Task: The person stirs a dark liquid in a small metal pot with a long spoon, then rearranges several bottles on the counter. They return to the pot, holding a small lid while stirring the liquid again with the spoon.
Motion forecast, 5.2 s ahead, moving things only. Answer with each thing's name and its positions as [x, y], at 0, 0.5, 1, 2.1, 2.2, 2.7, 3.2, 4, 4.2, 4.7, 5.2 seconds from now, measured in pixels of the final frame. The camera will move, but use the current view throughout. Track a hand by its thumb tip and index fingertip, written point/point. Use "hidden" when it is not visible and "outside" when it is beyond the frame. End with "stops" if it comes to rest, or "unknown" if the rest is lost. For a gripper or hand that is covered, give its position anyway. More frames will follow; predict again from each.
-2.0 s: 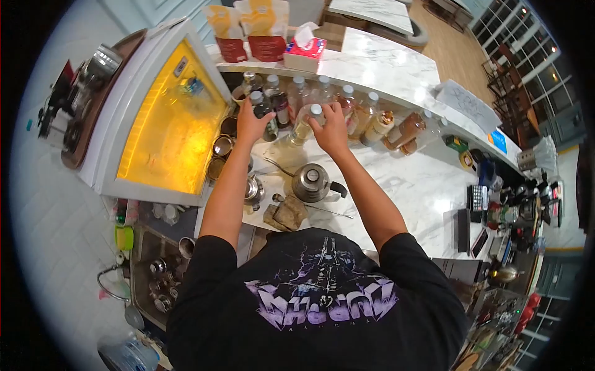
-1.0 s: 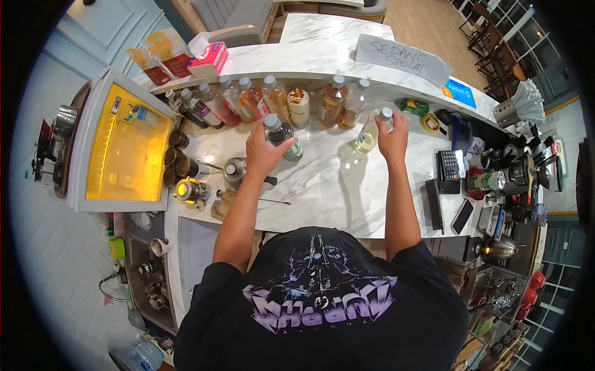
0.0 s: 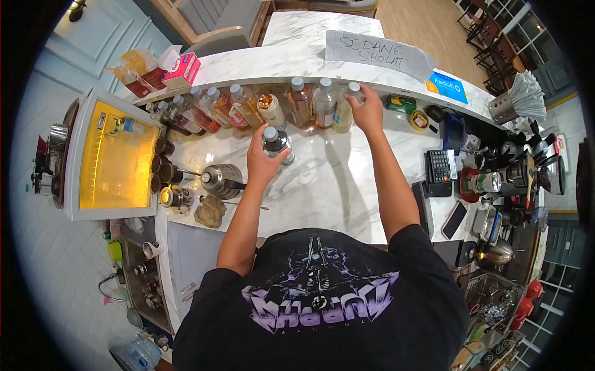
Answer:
dark syrup bottle with green label: [277, 146] [278, 145] [286, 142] [359, 114] [357, 113] [357, 112] [358, 117] stops
long metal bar spoon: [232, 203] [232, 203] [232, 203] [232, 203] [232, 203] [232, 203] [232, 203] [232, 203] [232, 203] [235, 202] [219, 203]
left hand: [287, 150]/[267, 125] [288, 151]/[265, 127] [285, 161]/[273, 145] [297, 194]/[293, 178] [297, 195]/[293, 179] [296, 196]/[293, 181] [291, 213]/[288, 200] [171, 219]/[169, 214] [156, 208]/[150, 202] [166, 204]/[156, 194] [162, 206]/[153, 196]
right hand: [346, 96]/[356, 88] [334, 95]/[345, 85] [310, 118]/[323, 101] [361, 99]/[371, 101] [358, 96]/[368, 99] [359, 94]/[369, 96] [332, 170]/[335, 163] [193, 199]/[193, 191] [209, 207]/[212, 201] [233, 205]/[237, 203] [218, 211]/[221, 210]

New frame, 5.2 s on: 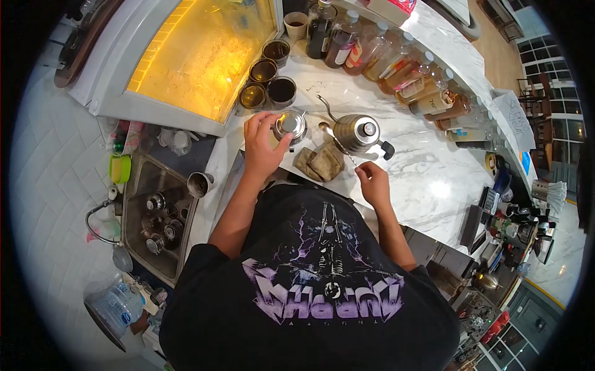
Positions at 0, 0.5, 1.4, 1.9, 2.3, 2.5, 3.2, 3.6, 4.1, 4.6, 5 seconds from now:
long metal bar spoon: [351, 160] [350, 166] [369, 167] [354, 134] [328, 125] [328, 127] [328, 131] [330, 133] [327, 138] [331, 140] [327, 134]
small round metal lid: [289, 125] [293, 123] [274, 126] [264, 138] [263, 137] [261, 139] [269, 140] stops
left hand: [288, 136]/[279, 117] [301, 141]/[297, 108] [284, 142]/[274, 111] [273, 154]/[254, 124] [272, 152]/[252, 125] [269, 154]/[251, 128] [272, 153]/[264, 131] stops
right hand: [357, 170]/[359, 169] [352, 171]/[348, 163] [365, 161]/[356, 157] [346, 137]/[338, 134] [314, 127]/[311, 124] [313, 132]/[311, 130] [312, 134]/[311, 132] [313, 136]/[310, 133] [310, 136]/[307, 133] [318, 137]/[314, 133] [318, 134]/[313, 131]

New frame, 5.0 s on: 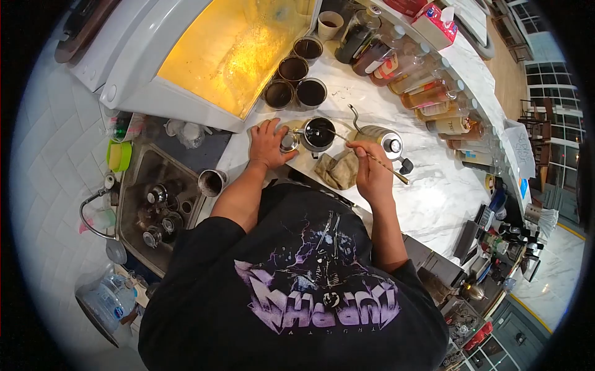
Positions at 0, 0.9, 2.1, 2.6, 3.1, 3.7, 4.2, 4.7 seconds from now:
long metal bar spoon: [357, 147] [368, 146] [368, 150] [365, 155] [363, 160] [361, 163] [364, 158] [365, 154]
left hand: [295, 153]/[286, 129] [294, 163]/[289, 136] [293, 160]/[290, 141] [294, 159]/[291, 140] [297, 157]/[291, 139] [294, 144]/[286, 127] [297, 134]/[298, 129] [300, 131]/[298, 128]

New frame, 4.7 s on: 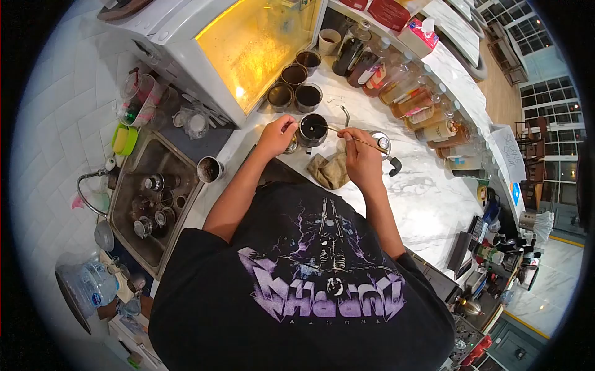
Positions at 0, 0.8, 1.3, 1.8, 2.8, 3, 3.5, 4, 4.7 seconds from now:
long metal bar spoon: [352, 137] [352, 139] [353, 140] [359, 152] [340, 156] [339, 158] [346, 159] [351, 154] [354, 144]
left hand: [296, 125]/[294, 124] [295, 121]/[293, 124] [296, 120]/[296, 126] [296, 120]/[297, 127] [301, 130]/[295, 139] stops
right hand: [346, 135]/[343, 134] [346, 136]/[341, 136] [347, 139]/[344, 137] [353, 150]/[351, 146] [338, 157]/[336, 151] [337, 157]/[335, 150] [341, 158]/[339, 150] [346, 155]/[345, 148] [350, 143]/[347, 138]

